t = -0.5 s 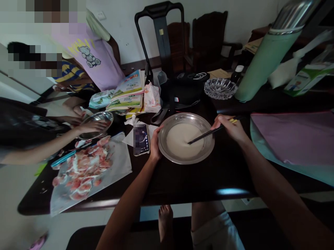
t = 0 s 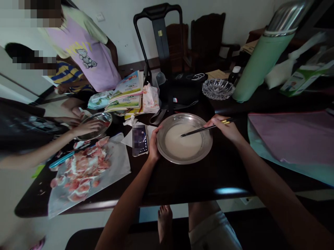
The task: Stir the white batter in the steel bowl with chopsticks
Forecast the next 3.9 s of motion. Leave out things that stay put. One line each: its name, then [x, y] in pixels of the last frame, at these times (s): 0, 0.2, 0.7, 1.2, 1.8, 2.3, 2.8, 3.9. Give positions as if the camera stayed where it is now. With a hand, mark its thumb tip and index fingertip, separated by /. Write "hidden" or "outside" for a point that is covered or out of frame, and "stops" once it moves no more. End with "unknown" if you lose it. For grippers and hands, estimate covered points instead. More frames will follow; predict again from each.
pair of black chopsticks with gold bands: [207, 128] [211, 133] [208, 128] [215, 128] [205, 129] [212, 127] [214, 130] [210, 126]

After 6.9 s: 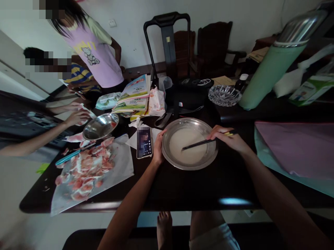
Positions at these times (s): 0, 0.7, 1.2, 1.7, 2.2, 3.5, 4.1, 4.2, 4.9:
pair of black chopsticks with gold bands: [210, 140] [223, 139] [216, 141] [210, 138] [217, 134] [211, 138] [222, 134] [223, 137] [217, 134]
right hand: [216, 133]/[214, 140] [226, 125]/[223, 137] [220, 129]/[216, 139] [215, 131]/[212, 137] [219, 126]/[216, 134] [214, 132]/[212, 138] [225, 123]/[221, 133] [227, 123]/[223, 136] [220, 125]/[216, 133]

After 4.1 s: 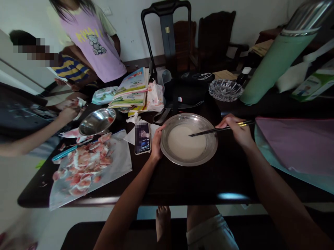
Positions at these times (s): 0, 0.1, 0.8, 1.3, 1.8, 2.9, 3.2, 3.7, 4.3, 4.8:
pair of black chopsticks with gold bands: [221, 129] [222, 133] [216, 130] [222, 131] [219, 134] [220, 130] [214, 131] [222, 130] [211, 134] [212, 130]
right hand: [225, 118]/[220, 129] [227, 118]/[223, 132] [219, 121]/[215, 129] [225, 118]/[221, 130] [222, 121]/[218, 132] [224, 118]/[220, 130] [218, 123]/[214, 131] [225, 117]/[221, 129] [217, 125]/[213, 132] [217, 125]/[212, 130]

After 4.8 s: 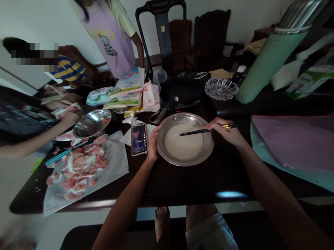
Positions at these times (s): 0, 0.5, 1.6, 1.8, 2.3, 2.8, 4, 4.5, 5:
pair of black chopsticks with gold bands: [208, 130] [216, 130] [209, 130] [215, 135] [206, 135] [210, 131] [213, 129] [217, 133] [208, 136]
right hand: [213, 124]/[209, 130] [220, 117]/[217, 129] [213, 123]/[210, 130] [217, 121]/[214, 132] [211, 127]/[208, 134] [215, 123]/[210, 131] [217, 120]/[213, 129] [219, 119]/[216, 131] [213, 126]/[210, 134]

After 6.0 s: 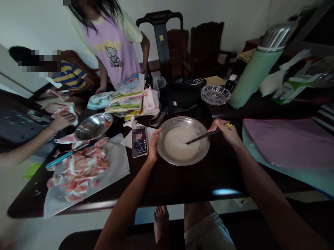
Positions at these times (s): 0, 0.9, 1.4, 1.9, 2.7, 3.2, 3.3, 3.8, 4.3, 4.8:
pair of black chopsticks with gold bands: [211, 133] [205, 137] [202, 135] [208, 133] [209, 134] [201, 138] [203, 134] [210, 134] [206, 138] [200, 137]
right hand: [213, 122]/[211, 132] [210, 126]/[207, 135] [206, 129]/[203, 135] [211, 123]/[209, 132] [212, 123]/[209, 133] [206, 129]/[204, 136] [207, 127]/[205, 134] [214, 122]/[211, 133] [210, 125]/[208, 135] [205, 129]/[203, 136]

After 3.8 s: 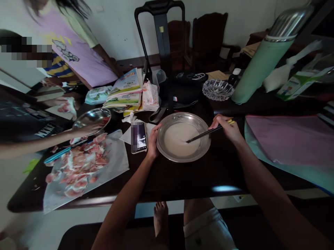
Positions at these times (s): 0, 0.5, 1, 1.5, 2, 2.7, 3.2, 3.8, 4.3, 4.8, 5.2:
pair of black chopsticks with gold bands: [211, 131] [207, 134] [201, 133] [203, 129] [209, 129] [203, 130] [210, 128] [206, 133] [201, 134] [202, 132] [208, 133]
right hand: [215, 118]/[212, 129] [211, 121]/[208, 132] [206, 125]/[203, 132] [207, 123]/[204, 129] [213, 119]/[209, 128] [209, 123]/[205, 130] [214, 118]/[210, 128] [213, 122]/[208, 132] [207, 126]/[204, 134] [206, 126]/[203, 133] [214, 120]/[210, 132]

